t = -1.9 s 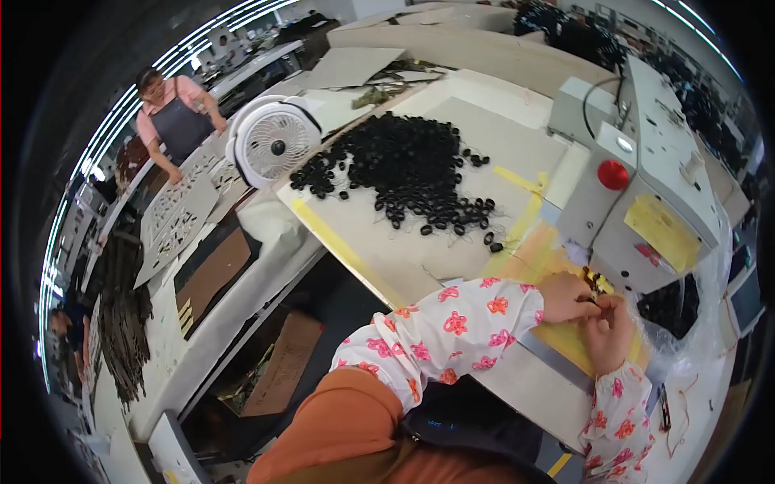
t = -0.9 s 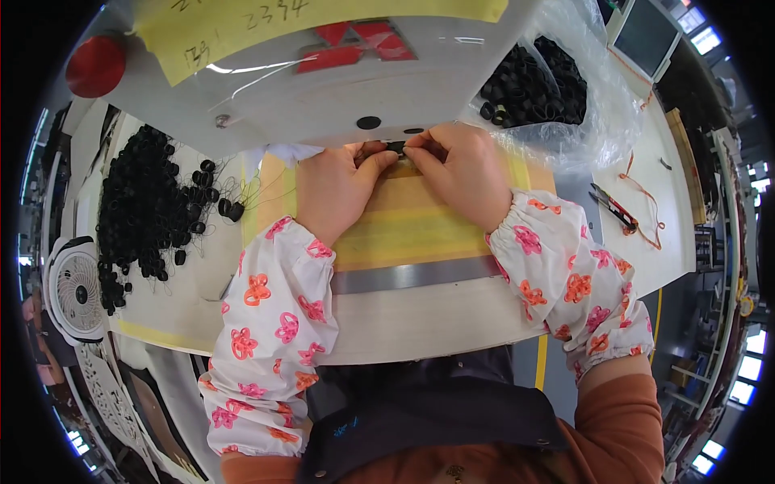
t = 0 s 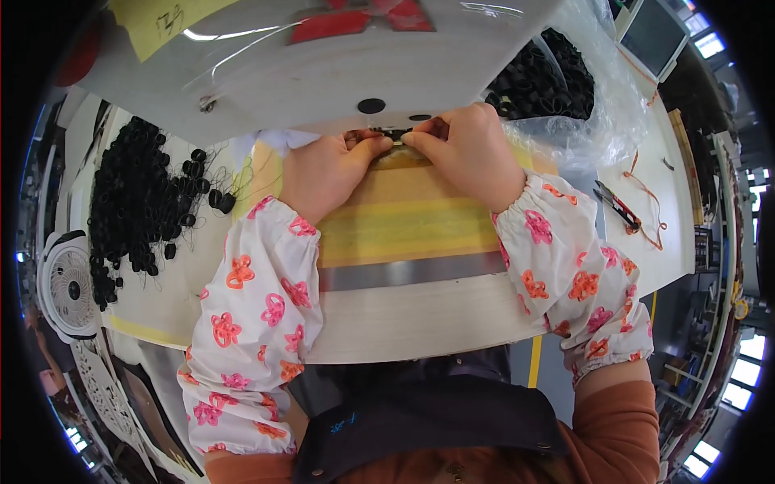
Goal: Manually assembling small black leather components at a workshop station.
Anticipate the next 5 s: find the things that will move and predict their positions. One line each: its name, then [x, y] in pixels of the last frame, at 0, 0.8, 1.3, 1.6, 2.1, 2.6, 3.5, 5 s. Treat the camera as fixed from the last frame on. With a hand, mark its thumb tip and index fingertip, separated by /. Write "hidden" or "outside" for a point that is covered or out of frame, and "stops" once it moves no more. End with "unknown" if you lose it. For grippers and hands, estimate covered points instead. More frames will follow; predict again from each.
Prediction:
small black leather loop: [396, 136] [369, 142] hidden hidden hidden hidden hidden hidden
small black leather loop: hidden hidden hidden [423, 134] [429, 176] [424, 135] [393, 140] [394, 137]
left hand: [383, 142]/[369, 144] [364, 147]/[348, 150] [407, 178]/[413, 173] [386, 141]/[380, 145] [411, 150]/[392, 158] [395, 152]/[393, 146] [388, 154]/[379, 146] [384, 146]/[365, 146]
right hand: [414, 137]/[429, 133] [390, 141]/[405, 139] [411, 134]/[418, 127] [425, 144]/[427, 134] [434, 185]/[427, 172] [424, 133]/[425, 122] [408, 144]/[415, 135] [414, 138]/[426, 136]

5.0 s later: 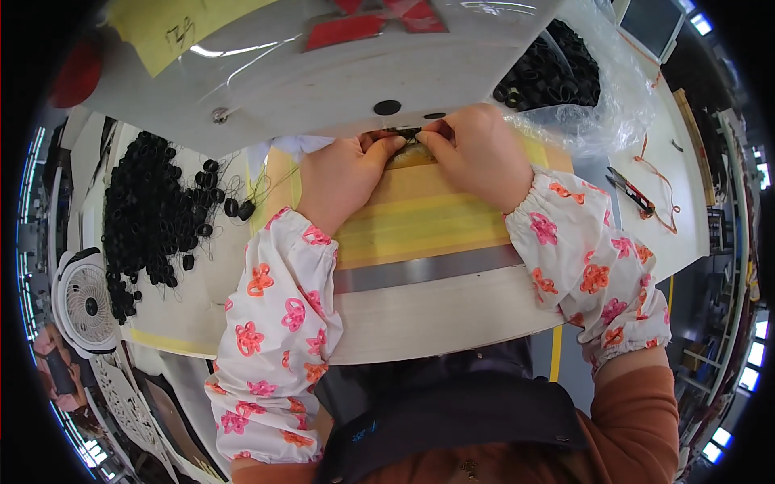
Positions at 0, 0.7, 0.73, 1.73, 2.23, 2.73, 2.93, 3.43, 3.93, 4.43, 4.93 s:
small black leather loop: hidden hidden hidden [447, 111] [421, 151] [412, 174] [396, 174] [390, 172] [383, 170] [400, 151] [409, 135]
left hand: [400, 144]/[380, 145] [388, 144]/[370, 150] [382, 149]/[361, 156] [381, 148]/[365, 136] [390, 155]/[383, 138] [418, 192]/[404, 166] [410, 188]/[398, 166] [403, 176]/[393, 178] [404, 174]/[397, 168] [401, 164]/[391, 148] [398, 147]/[385, 142]
right hand: [429, 135]/[441, 132] [420, 136]/[430, 132] [420, 135]/[430, 132] [462, 116]/[446, 101] [434, 148]/[419, 134] [421, 168]/[421, 155] [413, 172]/[414, 157] [403, 181]/[401, 165] [417, 180]/[405, 164] [418, 161]/[417, 147] [426, 141]/[433, 133]

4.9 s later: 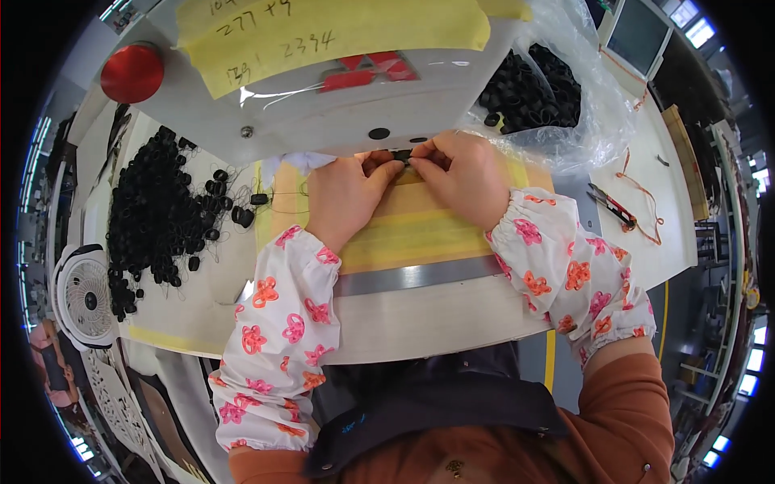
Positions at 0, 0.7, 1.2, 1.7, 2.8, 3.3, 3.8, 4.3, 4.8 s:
left hand: [392, 166]/[380, 162] [392, 160]/[374, 159] [387, 158]/[374, 161] [390, 152]/[373, 155] [407, 179]/[399, 183] [397, 184]/[391, 170] [397, 162]/[376, 173] [397, 158]/[368, 175] [397, 158]/[371, 170]
right hand: [416, 162]/[423, 154] [420, 153]/[425, 152] [415, 152]/[420, 146] [415, 149]/[424, 143] [413, 223]/[413, 212] [403, 173]/[415, 168] [416, 159]/[422, 153] [419, 157]/[425, 152] [423, 153]/[430, 148]

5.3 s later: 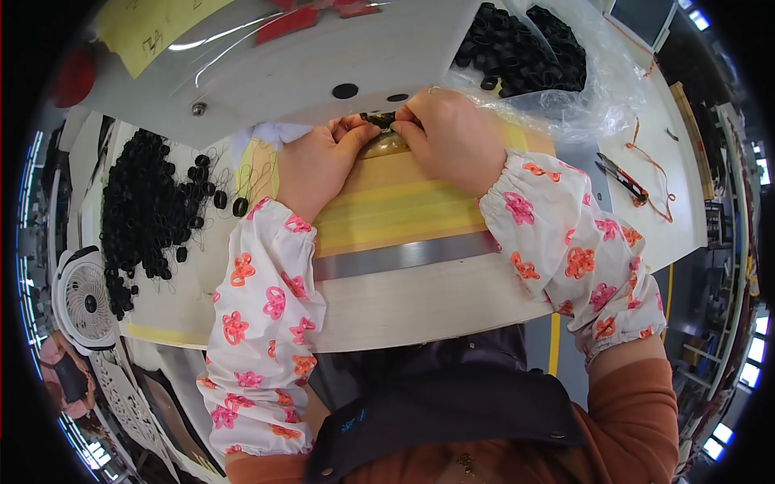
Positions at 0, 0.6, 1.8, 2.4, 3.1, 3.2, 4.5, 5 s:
small black leather loop: hidden hidden hidden [411, 139] [373, 155] [371, 155] [387, 122] [389, 123]
left hand: [377, 126]/[357, 137] [369, 141]/[353, 143] [371, 132]/[358, 129] [397, 160]/[389, 141] [397, 160]/[386, 155] [396, 159]/[386, 152] [378, 130]/[370, 129] [377, 129]/[369, 128]
right hand: [403, 123]/[413, 116] [397, 127]/[407, 124] [488, 75]/[485, 68] [421, 139]/[410, 120] [408, 165]/[387, 148] [408, 165]/[388, 147] [411, 123]/[413, 119] [405, 122]/[412, 114]

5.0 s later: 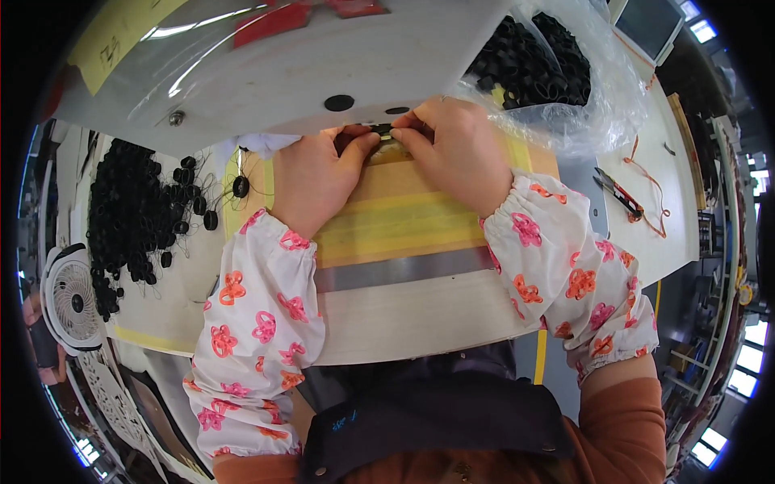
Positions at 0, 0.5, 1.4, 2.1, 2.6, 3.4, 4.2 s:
left hand: [369, 135]/[361, 134] [374, 136]/[357, 136] [342, 134]/[323, 143] [343, 156]/[340, 160] [359, 161]/[354, 155] [376, 145]/[357, 149] [374, 136]/[350, 149]
right hand: [400, 130]/[407, 121] [410, 128]/[421, 124] [382, 130]/[391, 127] [376, 153]/[383, 143] [388, 166]/[399, 159] [404, 138]/[408, 132] [407, 132]/[419, 128]

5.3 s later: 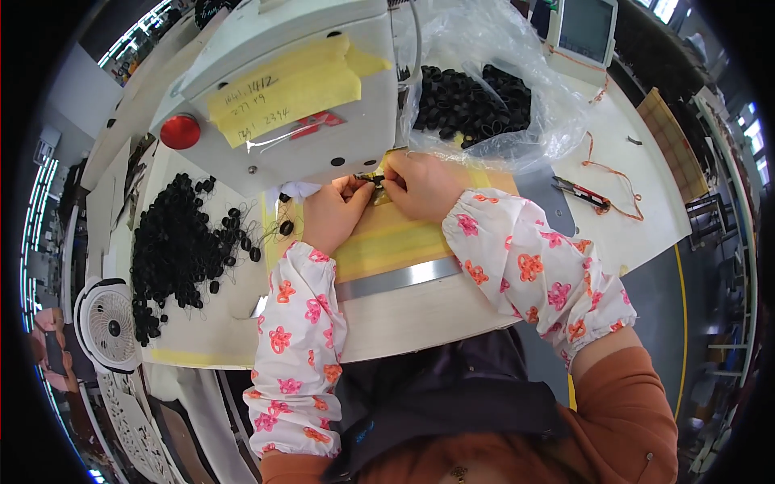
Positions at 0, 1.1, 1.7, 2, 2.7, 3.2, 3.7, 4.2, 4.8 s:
small black leather loop: [377, 180] [316, 196] [266, 226] stops
small black leather loop: hidden [424, 145] [403, 188] [395, 188] [384, 201] [393, 217] [386, 205] [379, 193] [378, 182]
left hand: [371, 184]/[363, 191] [322, 201]/[314, 184] [379, 184]/[365, 188] [375, 198]/[367, 199] [367, 208]/[367, 197] [393, 228]/[386, 204] [382, 211]/[374, 204] [375, 198]/[368, 192] [369, 191]/[362, 189]
right hand: [388, 182]/[396, 176] [432, 150]/[427, 140] [404, 187]/[401, 178] [395, 193]/[392, 181] [389, 197]/[384, 187] [395, 213]/[387, 194] [392, 213]/[385, 207] [390, 196]/[390, 187] [390, 181]/[393, 177]

